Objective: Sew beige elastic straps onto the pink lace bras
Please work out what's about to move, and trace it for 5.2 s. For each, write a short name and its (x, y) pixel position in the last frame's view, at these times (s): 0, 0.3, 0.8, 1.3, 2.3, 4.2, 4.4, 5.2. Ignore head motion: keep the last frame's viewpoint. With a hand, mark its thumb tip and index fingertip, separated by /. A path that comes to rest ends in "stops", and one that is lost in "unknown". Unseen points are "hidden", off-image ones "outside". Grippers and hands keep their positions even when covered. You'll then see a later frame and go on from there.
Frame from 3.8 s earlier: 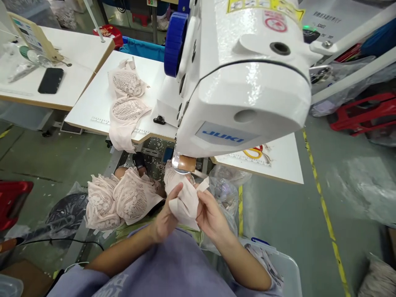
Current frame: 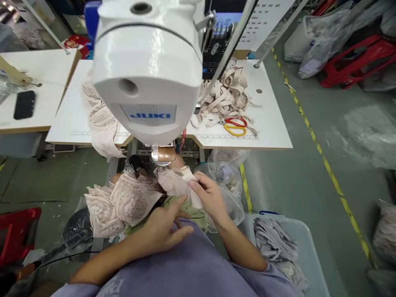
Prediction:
pink lace bra: (179, 183) (181, 185) (176, 185) (173, 185) (173, 185) (180, 186) (178, 200) (167, 171)
left hand: (191, 228)/(191, 197) (172, 197)/(177, 179) (169, 193)/(169, 198) (169, 198)/(169, 203) (170, 197)/(166, 209) (182, 204)/(167, 176) (170, 188)/(167, 178) (166, 181)/(165, 176)
right hand: (190, 181)/(187, 185) (188, 187)/(189, 194) (183, 194)/(182, 197) (183, 196)/(181, 199) (183, 202)/(183, 203) (184, 178)/(180, 179) (183, 215)/(176, 209) (178, 180)/(172, 171)

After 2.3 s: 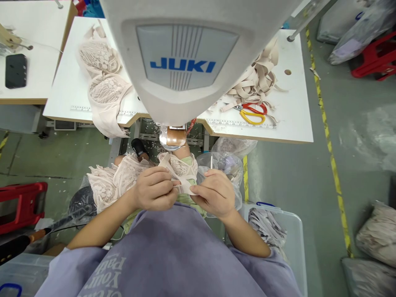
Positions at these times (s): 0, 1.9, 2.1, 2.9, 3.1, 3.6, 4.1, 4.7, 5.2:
pink lace bra: (181, 172) (187, 173) (182, 186) (170, 156) (176, 158) (180, 159) stops
pink lace bra: (104, 78) (104, 78) (104, 78) (104, 78) (104, 78) (104, 78) (104, 78) (87, 109) (111, 236)
stack of pink lace bras: (113, 181) (113, 181) (113, 181) (113, 181) (96, 198) (99, 200) (112, 193) (101, 195) (101, 195)
left hand: (177, 184)/(172, 195) (187, 190)/(172, 161) (172, 174)/(170, 164) (169, 166)/(169, 162) (116, 193)/(118, 194) (115, 213)/(113, 222) (77, 128)/(73, 129) (89, 117)/(93, 110) (68, 209)/(99, 190)
right hand: (191, 189)/(191, 191) (193, 164)/(187, 165) (193, 204)/(182, 196) (180, 166)/(175, 156) (188, 166)/(182, 158) (140, 209)/(133, 197) (111, 200)/(110, 198) (124, 161)/(127, 143) (124, 279)/(126, 263)

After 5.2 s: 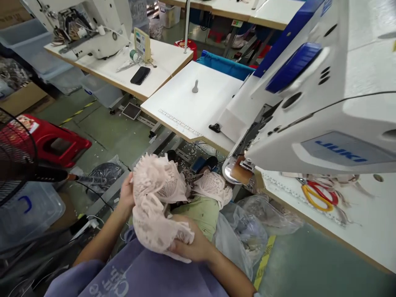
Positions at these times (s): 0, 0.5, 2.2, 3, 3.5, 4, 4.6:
pink lace bra: (155, 210) (156, 185) (168, 168) (170, 169) (169, 169) (167, 172) (157, 187)
stack of pink lace bras: (166, 177) (166, 177) (163, 170) (162, 169) (161, 169) (162, 170) (164, 164)
left hand: (131, 170)/(148, 170) (136, 199)/(130, 191) (190, 189)/(196, 172) (206, 173)/(205, 172) (205, 170)/(206, 172) (196, 188)/(198, 181) (157, 199)/(145, 207)
right hand: (167, 250)/(164, 240) (170, 196)/(179, 181) (203, 184)/(203, 183) (204, 191)/(208, 179) (204, 191)/(202, 186) (209, 201)/(215, 197) (164, 209)/(162, 189)

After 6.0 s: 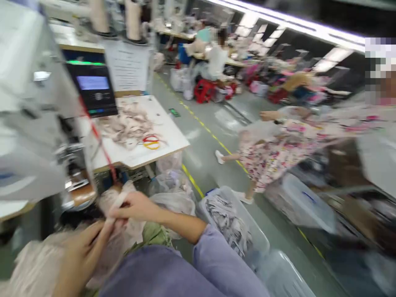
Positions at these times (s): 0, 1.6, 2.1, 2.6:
pink lace bra: (118, 227) (88, 222) (85, 228) (82, 228)
right hand: (109, 224)/(112, 219) (94, 177)/(92, 176) (95, 177)/(100, 178) (87, 178)/(97, 179)

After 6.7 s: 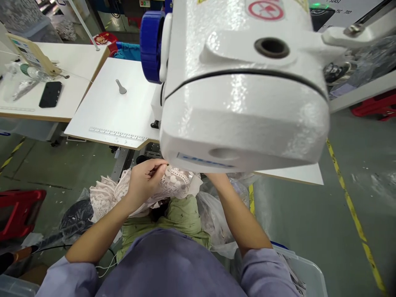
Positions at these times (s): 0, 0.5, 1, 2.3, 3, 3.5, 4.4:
pink lace bra: (173, 183) (177, 182) (179, 190) (189, 206) (183, 230) (176, 247) (176, 249)
left hand: (163, 167)/(167, 169) (166, 168)/(157, 180) (178, 184)/(170, 183) unknown

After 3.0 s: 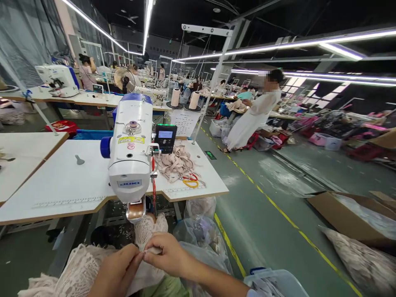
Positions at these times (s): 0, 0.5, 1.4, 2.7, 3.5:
pink lace bra: (145, 264) (139, 281) (139, 279) (145, 246) (146, 239)
left hand: (139, 254)/(136, 268) (138, 261)/(141, 267) (135, 244)/(139, 246) (140, 243)/(142, 244) (139, 225)/(138, 228)
right hand: (144, 256)/(145, 255) (144, 287)/(142, 285) (137, 258)/(135, 262) (146, 241)/(147, 251) (144, 221)/(144, 225)

